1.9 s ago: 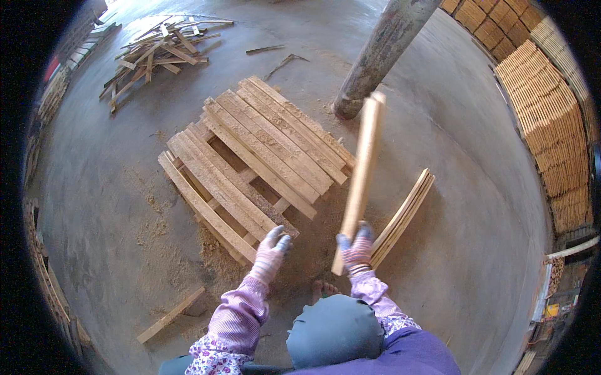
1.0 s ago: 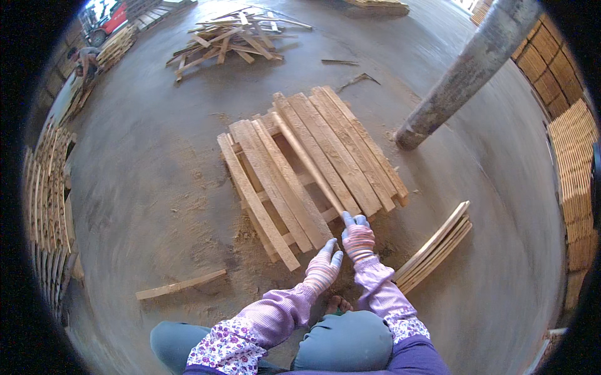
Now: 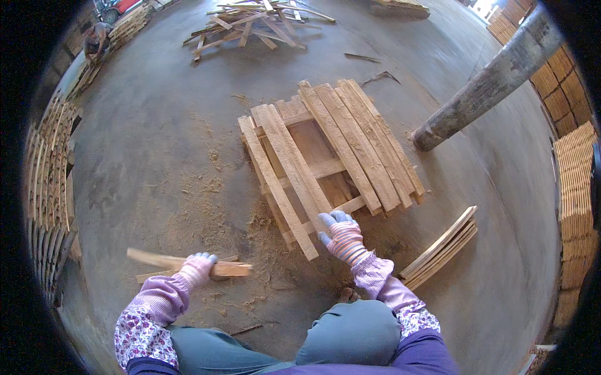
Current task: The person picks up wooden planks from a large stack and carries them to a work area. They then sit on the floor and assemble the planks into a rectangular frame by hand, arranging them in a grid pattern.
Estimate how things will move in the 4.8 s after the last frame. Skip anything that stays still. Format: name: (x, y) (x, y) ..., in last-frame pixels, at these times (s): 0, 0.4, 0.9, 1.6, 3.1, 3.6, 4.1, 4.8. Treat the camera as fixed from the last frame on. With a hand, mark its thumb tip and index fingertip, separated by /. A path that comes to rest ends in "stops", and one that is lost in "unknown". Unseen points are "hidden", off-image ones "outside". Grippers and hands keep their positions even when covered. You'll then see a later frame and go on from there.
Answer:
wooden plank pair: (190, 263) (183, 269) (156, 273) (156, 273) hidden hidden hidden hidden
bark-edged wooden plank: (300, 164) (306, 162) (210, 242) (185, 267) stops
wooden plank: (289, 169) (289, 169) (289, 169) (303, 177) (290, 170) hidden hidden hidden
bundle of wooden planks: (276, 189) (276, 189) (276, 189) (276, 189) (287, 177) (294, 177) (295, 177) (300, 179)
wooden plank: (342, 148) (342, 148) (342, 148) (342, 148) (342, 148) (331, 161) (317, 170) (196, 202)
left hand: (209, 273)/(213, 262) (203, 283)/(206, 264) (245, 267)/(258, 253) (276, 239)/(270, 221) (312, 213)/(278, 193) (319, 211)/(285, 191) (320, 211)/(289, 192) (171, 234)/(171, 224)
right hand: (319, 236)/(322, 216) (339, 229)/(334, 213) (277, 275)/(263, 261) (328, 235)/(321, 216) (333, 224)/(335, 204) (349, 223)/(342, 209) (339, 239)/(328, 221) (384, 202)/(390, 184)

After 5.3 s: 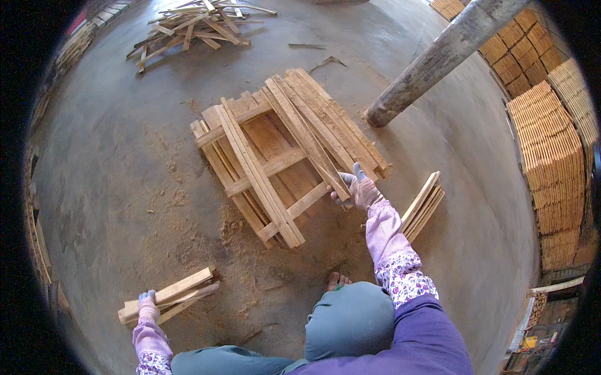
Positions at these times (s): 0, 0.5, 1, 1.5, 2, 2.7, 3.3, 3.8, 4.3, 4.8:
wooden plank: (308, 139) (308, 137) (360, 168) (359, 167) (309, 155) (262, 165) hidden hidden hidden hidden
wooden plank: (300, 143) (310, 148) (310, 148) (310, 148) (310, 148) (304, 138) (391, 175) (409, 200) (420, 203) (420, 203)
wooden plank: hidden hidden (322, 130) (322, 130) (322, 130) (322, 130) (322, 130) (322, 130) (325, 129) (312, 149)
left hand: (155, 310)/(154, 295) (155, 280)/(153, 260) (230, 232)/(240, 214) (292, 224)/(295, 205) (275, 219)/(274, 202) (271, 220)/(271, 206) (276, 225)/(279, 211) (279, 230)/(282, 216) (284, 232)/(287, 217) (293, 222)/(278, 200)
right hand: (358, 161)/(330, 175) (330, 170)/(329, 173) (358, 205)/(343, 208) (342, 217)/(330, 214) (326, 245)/(319, 226) (316, 185)/(327, 171) (365, 220)/(376, 217) (389, 223)/(408, 218) (348, 185)/(366, 168) (305, 222)/(307, 216)

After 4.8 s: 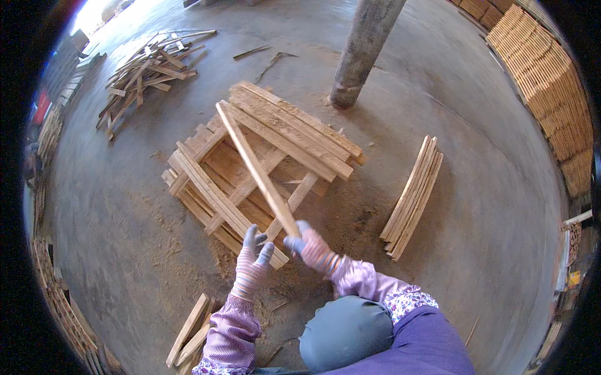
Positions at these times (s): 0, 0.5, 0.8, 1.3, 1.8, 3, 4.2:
wooden plank: (258, 172) (166, 298) (185, 326) (177, 326) stops
wooden plank: (291, 134) (275, 134) (271, 146) (228, 195) (226, 190) hidden hidden
wooden plank: (298, 127) (298, 127) (298, 127) (298, 127) (280, 144) (239, 185) (241, 192)
dusty wooden plank pair: hidden hidden (283, 129) (283, 129) (283, 129) (283, 129) (251, 169)
left hand: (271, 246)/(254, 226) (172, 289)/(164, 300) (204, 322)/(195, 324) (218, 261)/(195, 250) (286, 242)/(271, 226) (277, 243)/(274, 219) (279, 242)/(279, 222)
right hand: (284, 241)/(289, 232) (328, 171)/(323, 156) (317, 183)/(310, 178) (281, 247)/(277, 230) (327, 189)/(326, 180) (293, 243)/(281, 222) (313, 211)/(301, 199)

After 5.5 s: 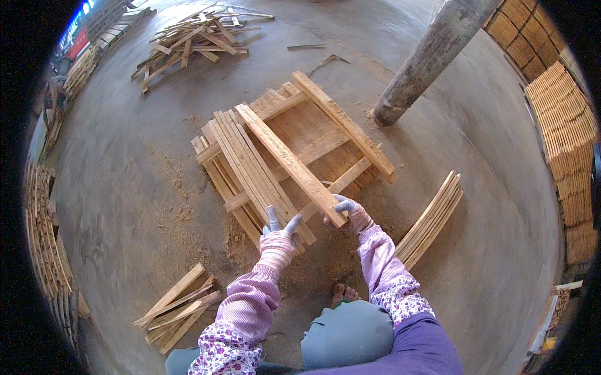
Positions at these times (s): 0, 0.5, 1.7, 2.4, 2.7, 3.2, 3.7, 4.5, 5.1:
dusty wooden plank pair: (291, 164) (281, 167) (289, 168) (277, 165) (283, 166) (282, 168) hidden hidden hidden
wooden plank pair: (347, 125) (347, 125) (347, 125) (347, 125) (347, 125) (347, 125) (334, 141) (285, 163) (276, 155)
left hand: (295, 236)/(300, 218) (296, 237)/(302, 218) (296, 236)/(301, 218) (294, 237)/(299, 216) (294, 235)/(298, 216) (291, 237)/(299, 217) (292, 239)/(299, 219) (295, 237)/(300, 217) (275, 230)/(254, 204)
right hand: (336, 209)/(320, 199) (314, 224)/(314, 205) (317, 218)/(320, 196) (308, 213)/(309, 199) (321, 201)/(310, 198) (333, 184)/(341, 168) (358, 188)/(350, 179) (321, 219)/(324, 202) (281, 176)/(293, 158)

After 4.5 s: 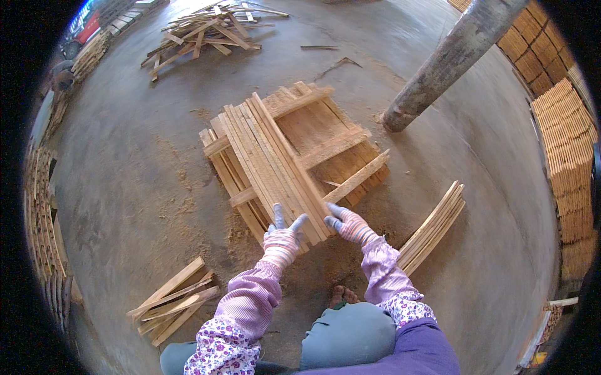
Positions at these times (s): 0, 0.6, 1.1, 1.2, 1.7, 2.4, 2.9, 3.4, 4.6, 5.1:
bundle of wooden planks: (270, 172) (269, 171) (276, 166) (282, 161) (191, 84) (106, 164) (109, 213) (112, 195) (116, 186) (116, 186)
flat wooden slat: (299, 103) (299, 103) (299, 103) (299, 103) (299, 103) (299, 103) (299, 103) (299, 103) (294, 152) (277, 158)
left hand: (297, 237)/(304, 216) (278, 228)/(259, 201) (274, 198)/(246, 200) (278, 193)/(249, 195) (178, 147)/(175, 139) (145, 207)/(154, 198) (138, 228)/(129, 231) (156, 228)/(133, 217) (257, 207)/(265, 190) (242, 201)/(259, 192)
right hand: (324, 220)/(328, 203) (287, 174)/(300, 158) (282, 185)/(298, 162) (283, 185)/(298, 159) (204, 142)/(214, 119) (162, 207)/(162, 180) (142, 225)/(148, 206) (174, 206)/(172, 188) (279, 198)/(280, 191) (287, 213)/(287, 191)

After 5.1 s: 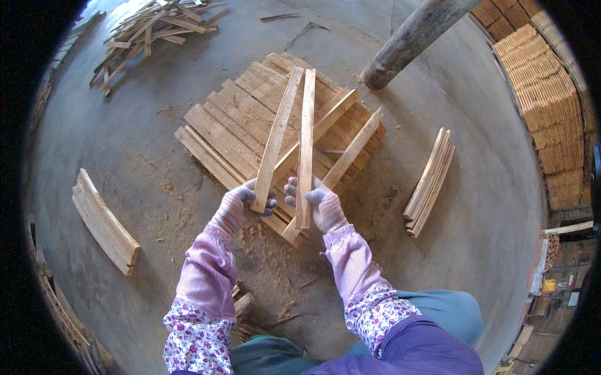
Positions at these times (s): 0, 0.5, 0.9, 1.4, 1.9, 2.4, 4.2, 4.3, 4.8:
flat wooden slat: (277, 139) (271, 128) (260, 137) (260, 137) (260, 137) (260, 137) (260, 137) (260, 137) (273, 130)
flat wooden slat: (306, 148) (310, 148) (226, 189) (199, 305) hidden hidden hidden hidden hidden
bark-edged wooden slat: (349, 157) (349, 157) (349, 157) (335, 177) (288, 187) (236, 204) hidden hidden hidden
pointed wooden slat: hidden hidden hidden (333, 173) (294, 177) (296, 195) (209, 292) (209, 292) hidden
wooden slat pair: (315, 133) (315, 133) (315, 133) (315, 133) (315, 133) (315, 133) (302, 162) (299, 165) (345, 173)
left hand: (254, 196)/(267, 180) (243, 186)/(240, 171) (243, 217)/(255, 202) (211, 314)/(201, 301) (273, 253)/(264, 233) (235, 233)/(237, 227) (218, 235)/(208, 217) (224, 226)/(215, 208) (254, 201)/(248, 183)
right hand: (310, 195)/(299, 172) (308, 186)/(299, 178) (271, 229)/(257, 210) (336, 166)/(357, 162) (292, 196)/(288, 192) (296, 179)/(282, 178) (274, 179)/(286, 170) (279, 183)/(291, 172) (340, 198)/(322, 190)

